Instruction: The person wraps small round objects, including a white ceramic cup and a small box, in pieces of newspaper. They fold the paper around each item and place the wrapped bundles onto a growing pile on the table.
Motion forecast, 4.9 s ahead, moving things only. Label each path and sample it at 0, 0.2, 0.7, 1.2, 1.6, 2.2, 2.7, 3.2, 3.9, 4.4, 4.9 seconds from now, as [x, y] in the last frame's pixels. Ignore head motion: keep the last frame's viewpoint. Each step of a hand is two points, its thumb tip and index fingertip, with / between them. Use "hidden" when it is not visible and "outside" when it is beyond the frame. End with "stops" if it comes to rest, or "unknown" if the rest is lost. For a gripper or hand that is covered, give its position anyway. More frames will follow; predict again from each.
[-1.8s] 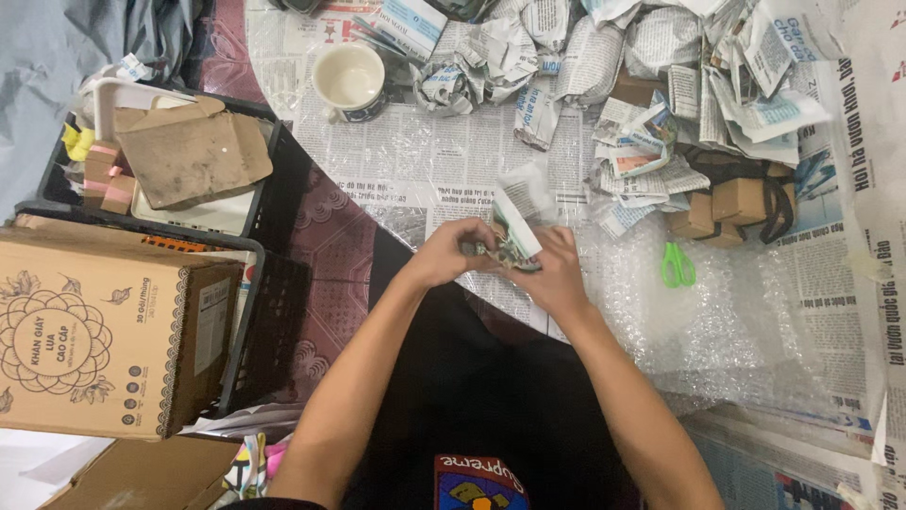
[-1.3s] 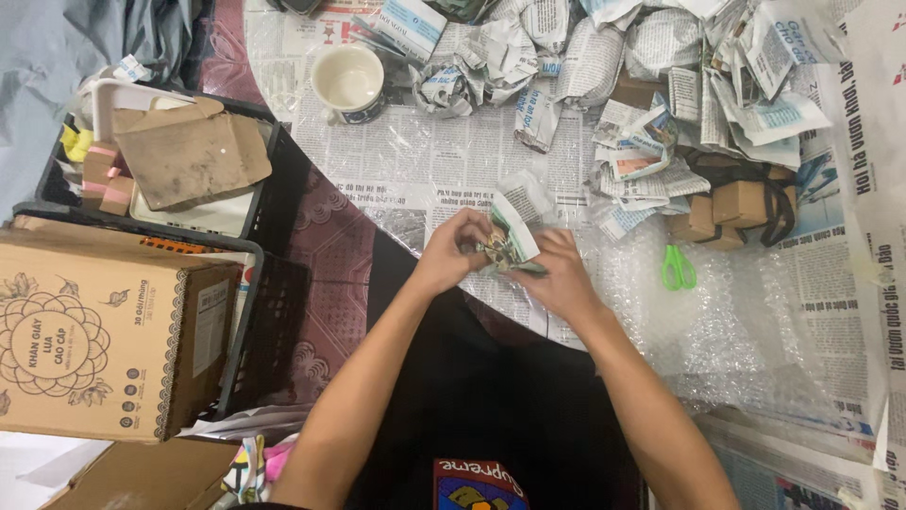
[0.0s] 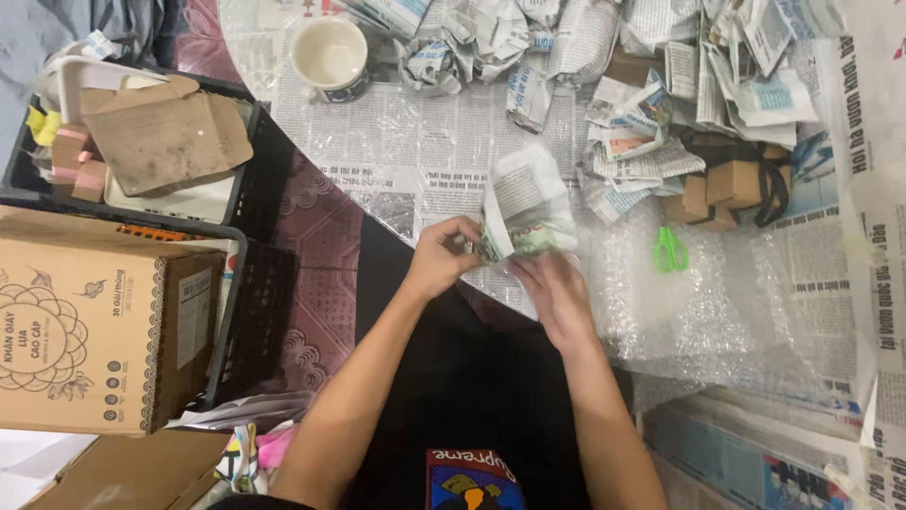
green-printed newspaper wrap with small item: [525, 210] [525, 211] [523, 222] [517, 230] [519, 232] [525, 233] [526, 244] [528, 244] [521, 243] stops
left hand: [485, 262]/[477, 247] [484, 265]/[477, 249] [488, 266]/[481, 253] [481, 265]/[474, 250] [485, 265]/[475, 250] [486, 268]/[496, 219] [484, 261]/[485, 250] [498, 253]/[497, 245] [500, 268]/[498, 254] [506, 263]/[505, 252] [510, 269]/[507, 254]
right hand: [545, 254]/[540, 237] [552, 244]/[536, 229] [551, 252]/[555, 244] [540, 264]/[533, 258] [540, 263]/[533, 256] [530, 261]/[528, 237] [523, 271]/[521, 256] [525, 263]/[526, 245] [526, 262]/[531, 226] [529, 261]/[536, 242] [532, 259]/[536, 236]

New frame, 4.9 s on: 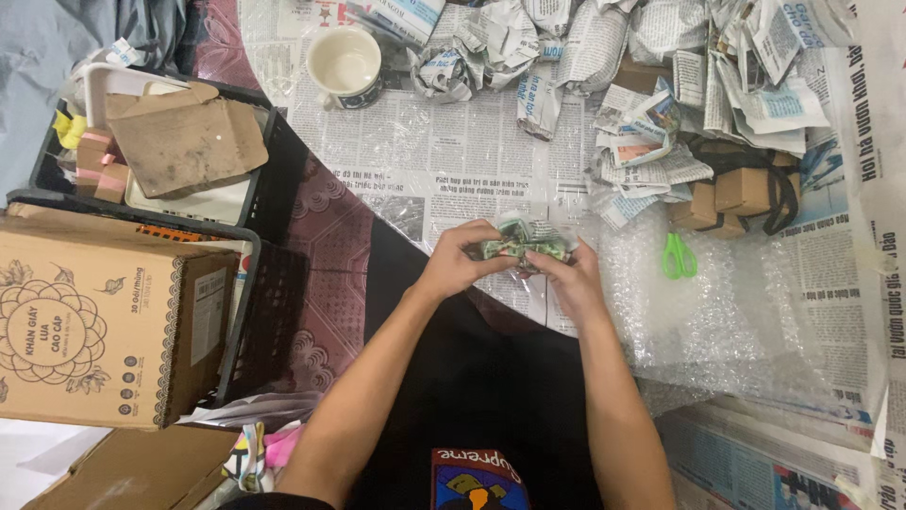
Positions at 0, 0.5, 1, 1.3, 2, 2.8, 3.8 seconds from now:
green-printed newspaper wrap with small item: [524, 245] [520, 248] [526, 248] [531, 250] [546, 262] [529, 248] [522, 250]
left hand: [511, 265]/[508, 250] [513, 260]/[518, 243] [509, 244]/[515, 234] [531, 267]/[532, 239] [528, 281]/[534, 260] [544, 281]/[538, 258] [543, 280]/[539, 275]
right hand: [533, 254]/[537, 232] [534, 252]/[535, 234] [527, 262]/[532, 232] [549, 243]/[549, 235] [548, 226]/[554, 246] [517, 215]/[532, 233] [525, 260]/[530, 239]

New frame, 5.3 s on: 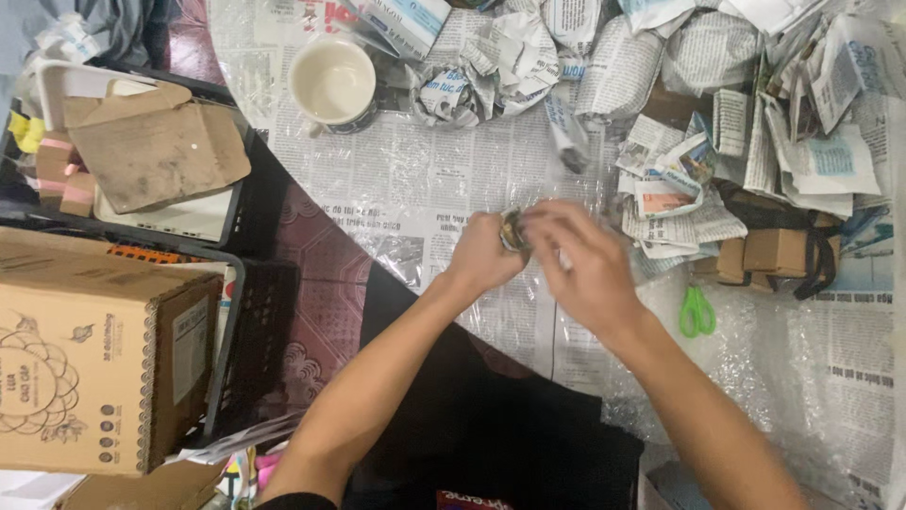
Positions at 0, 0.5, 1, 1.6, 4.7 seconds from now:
green-printed newspaper wrap with small item: [514, 232] [505, 187] [492, 93] outside outside
left hand: [523, 248]/[523, 236] [523, 221]/[517, 222] [540, 132]/[528, 109] [452, 170]/[451, 164] outside
right hand: [525, 243]/[526, 223] [514, 225]/[520, 194] [509, 190]/[512, 151] outside [467, 159]/[479, 137]

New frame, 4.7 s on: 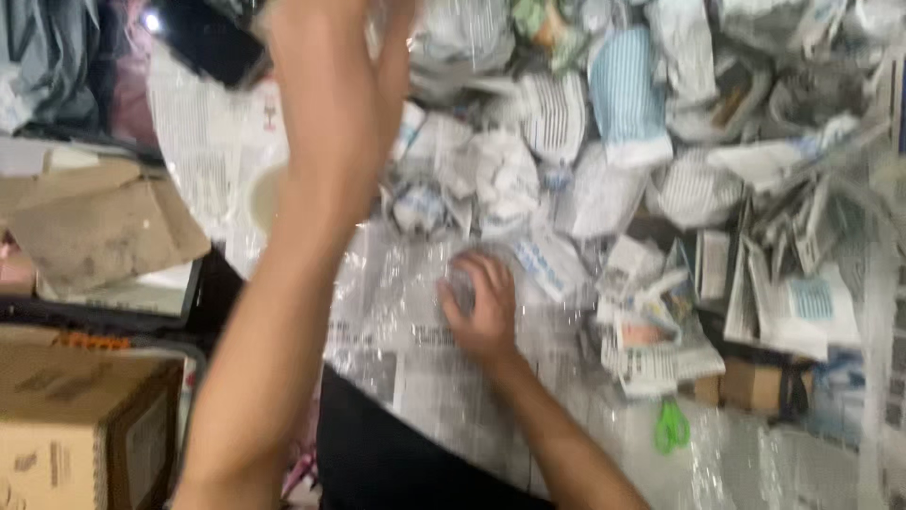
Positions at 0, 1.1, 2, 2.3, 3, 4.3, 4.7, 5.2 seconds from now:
small clear glass cup: [463, 288] [478, 342] [481, 362] stops
small clear glass cup: hidden [414, 344] [422, 363] [427, 357] stops
folded newspaper piece with plain text: [713, 265] [713, 265] [713, 265] [713, 265] [782, 351] [551, 404] [654, 300] [634, 310]
newspaper piece with red headline and blue patch: [813, 300] [813, 300] [813, 300] [813, 300] hidden [777, 288] [837, 350] [660, 426]
left hand: [402, 85]/[400, 60] [424, 385]/[464, 345] [446, 420]/[446, 389] [456, 502]/[469, 498] outside/[482, 492] [546, 437]/[529, 371] [629, 339]/[581, 277] outside/[627, 410]
right hand: [442, 285]/[454, 262] [471, 356]/[481, 322] [699, 390]/[727, 377] [690, 392]/[715, 365] [835, 425]/[851, 414] [793, 359]/[809, 337] [900, 415]/outside [706, 437]/[723, 446]

